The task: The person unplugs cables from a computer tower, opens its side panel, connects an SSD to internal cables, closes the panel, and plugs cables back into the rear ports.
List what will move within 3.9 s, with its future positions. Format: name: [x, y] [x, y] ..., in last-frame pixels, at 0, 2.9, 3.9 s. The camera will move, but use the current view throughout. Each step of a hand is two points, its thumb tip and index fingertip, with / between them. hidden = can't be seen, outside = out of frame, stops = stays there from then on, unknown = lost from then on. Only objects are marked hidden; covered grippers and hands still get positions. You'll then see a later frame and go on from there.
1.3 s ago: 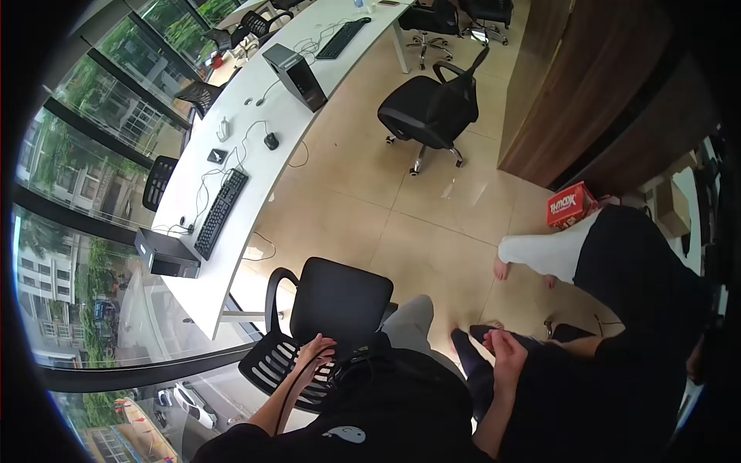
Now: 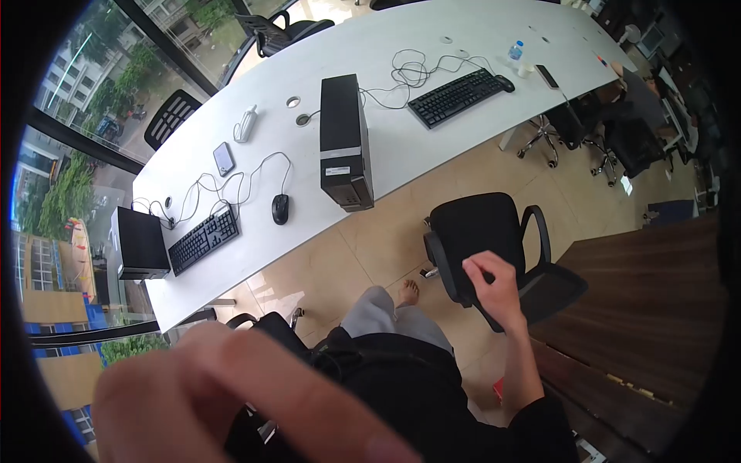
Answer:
black office chair: [486, 249] [502, 233] [487, 248]
right hand: [469, 265]/[468, 264] [532, 221]/[542, 224] [520, 191]/[522, 188]

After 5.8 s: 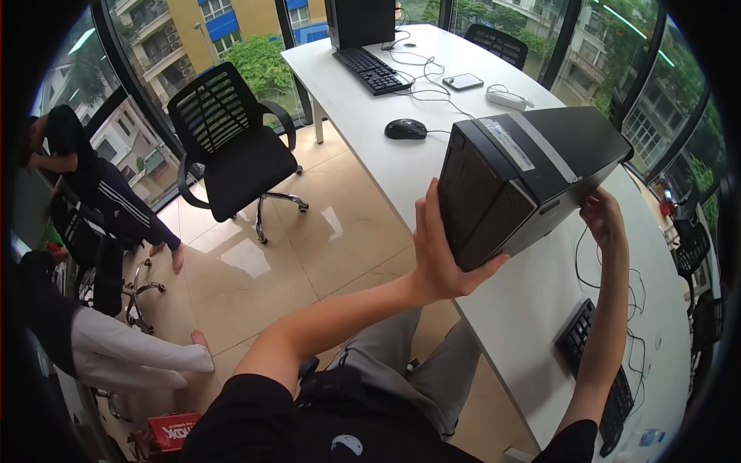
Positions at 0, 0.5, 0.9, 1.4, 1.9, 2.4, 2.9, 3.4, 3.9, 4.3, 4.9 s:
black computer tower: [533, 185] [524, 177] [516, 183] [516, 187] [516, 185] [516, 182] [528, 182] [494, 167] stops
black USB cable: hidden hidden hidden hidden hidden hidden hidden hidden [592, 199] [591, 194] [605, 184]
left hand: [499, 255]/[432, 180] [495, 258]/[423, 182] [489, 265]/[419, 185] [492, 263]/[423, 186] [491, 260]/[425, 186] [493, 257]/[424, 183] [496, 258]/[429, 187] [493, 253]/[428, 185] [491, 248]/[441, 187] [492, 249]/[444, 186] [491, 245]/[449, 185]
right hand: [590, 183]/[583, 188] [602, 198]/[594, 189] [605, 187]/[595, 185] [598, 190]/[597, 193] [596, 187]/[591, 189] [593, 185]/[585, 188] [581, 203]/[584, 222] [598, 191]/[588, 217] [588, 180]/[585, 192] [589, 183]/[590, 187] [611, 178]/[607, 187]

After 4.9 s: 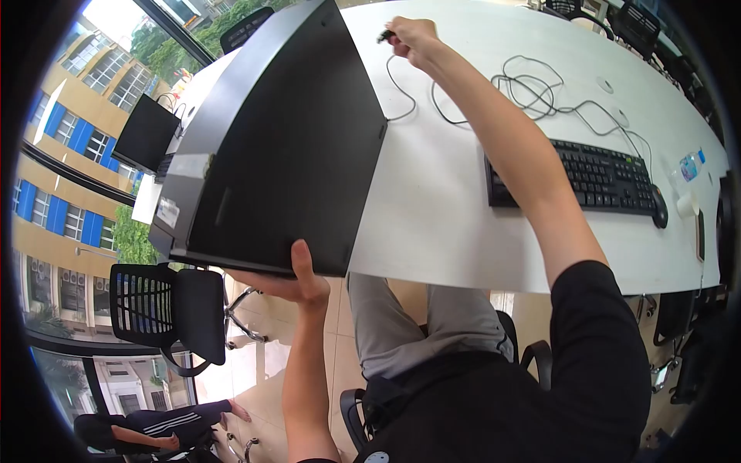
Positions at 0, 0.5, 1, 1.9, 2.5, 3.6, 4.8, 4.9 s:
black computer tower: [278, 145] [274, 150] [273, 147] [279, 146] [276, 159] [356, 136] [336, 106] [335, 104]
black USB cable: [386, 36] [398, 70] [396, 68] [396, 68] hidden hidden hidden hidden
black USB cable: hidden hidden [383, 102] [396, 85] [379, 99] hidden hidden hidden
left hand: [287, 239]/[217, 241] [287, 244]/[228, 235] [291, 243]/[224, 241] [297, 239]/[221, 244] [304, 237]/[219, 250] [238, 36]/[283, 42] [186, 118]/[206, 125] [191, 120]/[203, 128]
right hand: [385, 25]/[390, 35] [381, 83]/[405, 90] [360, 93]/[372, 95] [384, 75]/[399, 81] [371, 82]/[375, 71] [359, 291]/[349, 135] [421, 60]/[414, 29] [428, 49]/[417, 33]

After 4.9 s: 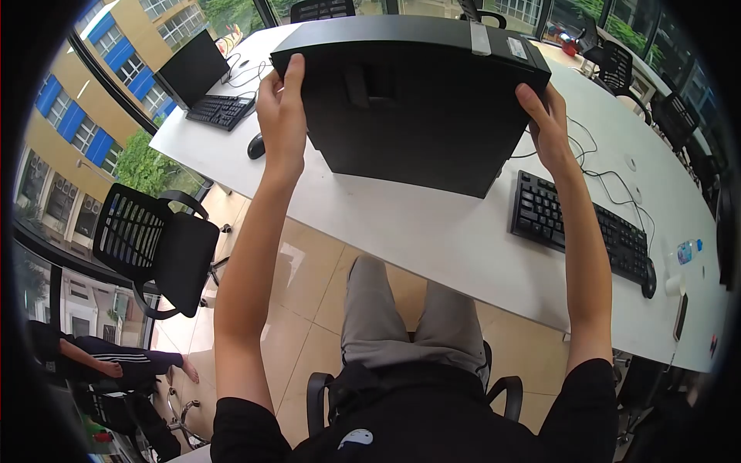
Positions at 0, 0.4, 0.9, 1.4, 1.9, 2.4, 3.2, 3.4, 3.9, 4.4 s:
black computer tower: [411, 102] [415, 100] [406, 103] [413, 116] [413, 116] [413, 116] [409, 98] [407, 97] [417, 87] [414, 113]
computer side panel: [411, 116] [409, 118] [407, 135] [390, 244] [390, 252] [390, 252] [413, 249] stops
left hand: [296, 58]/[289, 73] [375, 92]/[262, 67] [358, 123]/[251, 85] [336, 266]/[232, 249] [325, 326]/[287, 284] [280, 281]/[303, 269] [285, 283]/[298, 269] [278, 250]/[276, 227] [454, 104]/[407, 72] [443, 89]/[404, 68]
right hand: [517, 88]/[505, 71] [510, 95]/[527, 65] [524, 115]/[544, 71] [492, 315]/[491, 299] [471, 325]/[459, 317] [521, 149]/[530, 120] [515, 111]/[522, 90] [525, 101]/[533, 85] [520, 92]/[528, 88] [521, 90]/[521, 88]

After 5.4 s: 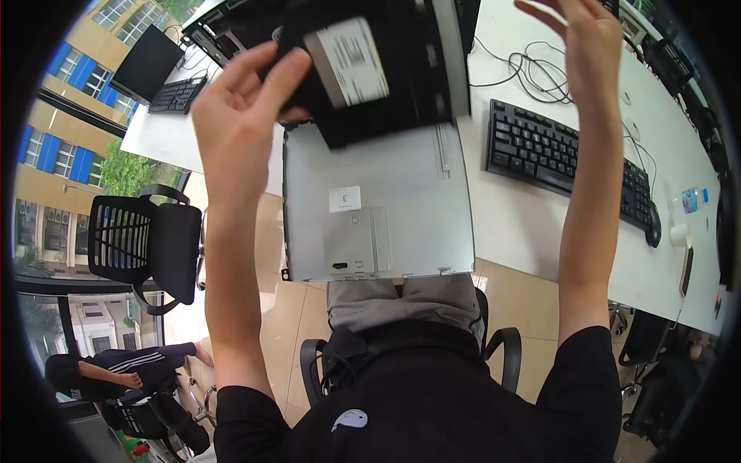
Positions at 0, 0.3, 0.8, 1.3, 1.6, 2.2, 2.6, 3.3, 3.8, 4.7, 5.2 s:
black optical drive with white label: [365, 67] [413, 164] [402, 159] [402, 159] [402, 159] [402, 159] [402, 159] [402, 159] [402, 159] [416, 151] [404, 19]
black Lexar SSD: [322, 88] [322, 88] [322, 88] [336, 92] [341, 119] [334, 138] [290, 176] [323, 159] stops
internal SATA cables: [360, 95] [360, 95] [360, 95] [368, 88] [372, 102] [361, 116] stops
left hand: [312, 66]/[294, 55] [381, 145]/[373, 147] [369, 131]/[354, 116] [320, 112]/[325, 94] [325, 136]/[335, 118] [294, 156]/[303, 142] [272, 189]/[278, 178] [318, 178]/[320, 152] [325, 232]/[323, 188] [352, 223]/[350, 176] [300, 13]/outside
right hand: outside outside outside [369, 110]/[364, 92] [380, 114]/[364, 101] [381, 118]/[361, 110] [344, 145]/[334, 122] [423, 73]/[434, 64] [510, 23]/[514, 8] [455, 196]/[424, 111] [444, 85]/outside

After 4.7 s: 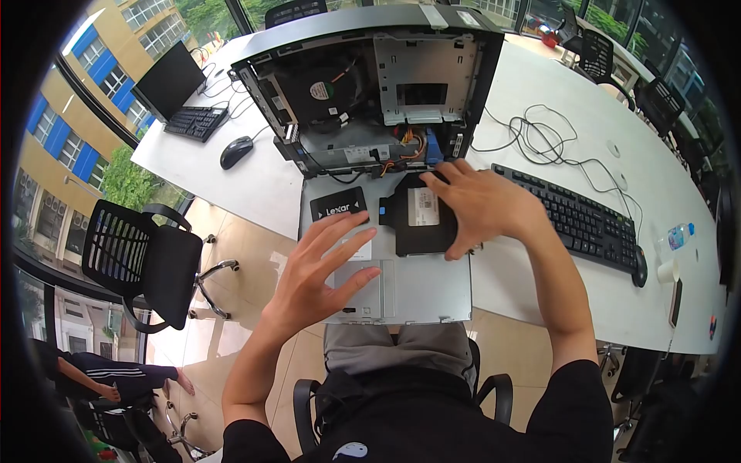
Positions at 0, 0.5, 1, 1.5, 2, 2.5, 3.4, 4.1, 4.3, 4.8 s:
black computer tower: [368, 90] [368, 90] [368, 90] [368, 90] [368, 90] [374, 84] [383, 90] [379, 82] [380, 83] [373, 82]
black optical drive with white label: [426, 211] [433, 98] [416, 82] [416, 90] [416, 84] [420, 83] [432, 82] stops
left hand: [369, 271]/[374, 230] [354, 83]/[339, 20] [377, 117]/[384, 21] [373, 113]/[381, 21] [375, 108]/[384, 22] [376, 104]/[381, 22] [393, 105]/[388, 24] [386, 93]/[386, 19] [391, 91]/[390, 20] [398, 112]/[377, 57]
right hand: [458, 252]/[435, 175] [457, 156]/[443, 64] [441, 128]/[421, 64] [440, 133]/[417, 69] [441, 129]/[421, 67] [473, 90]/[508, 48] [461, 86]/[469, 58] [477, 58]/[476, 47] [477, 58]/[474, 47] [472, 93]/[471, 70]

